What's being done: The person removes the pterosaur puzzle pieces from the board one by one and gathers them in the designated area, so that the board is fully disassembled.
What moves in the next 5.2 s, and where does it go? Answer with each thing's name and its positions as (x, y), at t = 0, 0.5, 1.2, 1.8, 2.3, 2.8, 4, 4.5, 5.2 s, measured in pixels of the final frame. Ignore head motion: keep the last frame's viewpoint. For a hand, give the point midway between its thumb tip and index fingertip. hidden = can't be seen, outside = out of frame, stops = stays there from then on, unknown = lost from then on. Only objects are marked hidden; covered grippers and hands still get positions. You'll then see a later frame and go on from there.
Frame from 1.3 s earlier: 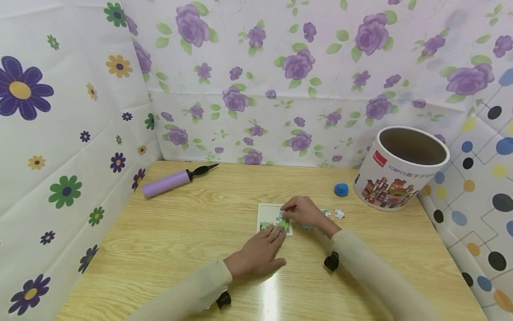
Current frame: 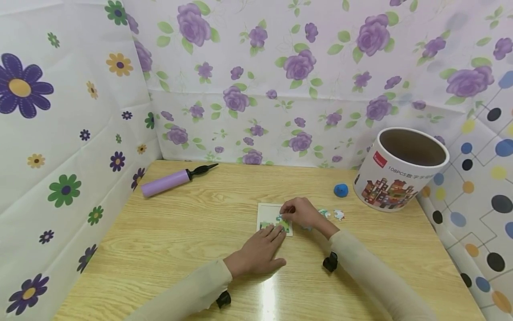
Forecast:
white and teal puzzle piece: (283, 218) (291, 215) (325, 217) (339, 226) stops
right hand: (277, 214) (286, 210) (318, 213) (335, 221) (335, 223) (326, 217) (270, 213) (262, 217) (261, 220)

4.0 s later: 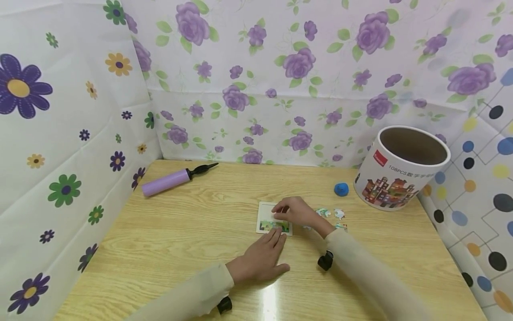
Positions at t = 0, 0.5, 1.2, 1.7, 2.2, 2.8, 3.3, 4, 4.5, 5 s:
green puzzle piece with dark corner: (265, 225) (265, 225) (265, 224) (265, 224) (284, 223) (305, 229) (308, 237) stops
right hand: (270, 213) (262, 217) (261, 219) (261, 218) (280, 211) (302, 220) (304, 230) (303, 229) (296, 221) (279, 217)

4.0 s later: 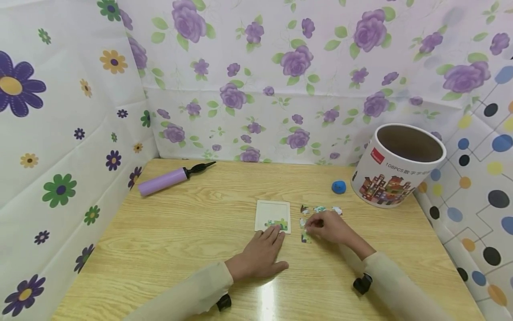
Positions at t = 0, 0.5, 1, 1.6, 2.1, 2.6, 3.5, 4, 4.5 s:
green edge puzzle piece: (272, 223) (272, 223) (272, 223) (272, 223) (272, 224) (275, 221) (313, 224) (323, 232) (323, 238)
right hand: (301, 227) (294, 219) (277, 215) (267, 219) (267, 219) (270, 216) (305, 217) (318, 225) (318, 231)

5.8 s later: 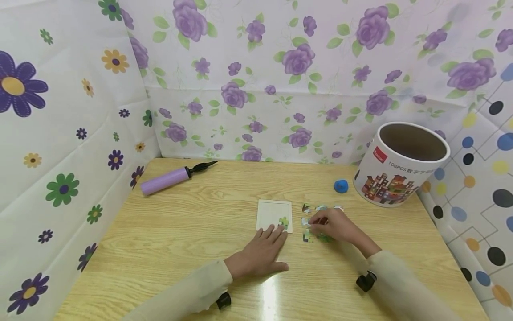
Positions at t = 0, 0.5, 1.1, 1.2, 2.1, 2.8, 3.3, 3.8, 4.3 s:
yellow-green corner puzzle piece: (285, 222) (285, 222) (286, 223) (286, 223) (285, 223) (299, 221) (326, 224) (342, 233) (345, 237)
right hand: (305, 224) (288, 218) (281, 218) (281, 218) (281, 218) (293, 212) (320, 215) (338, 223) (339, 231)

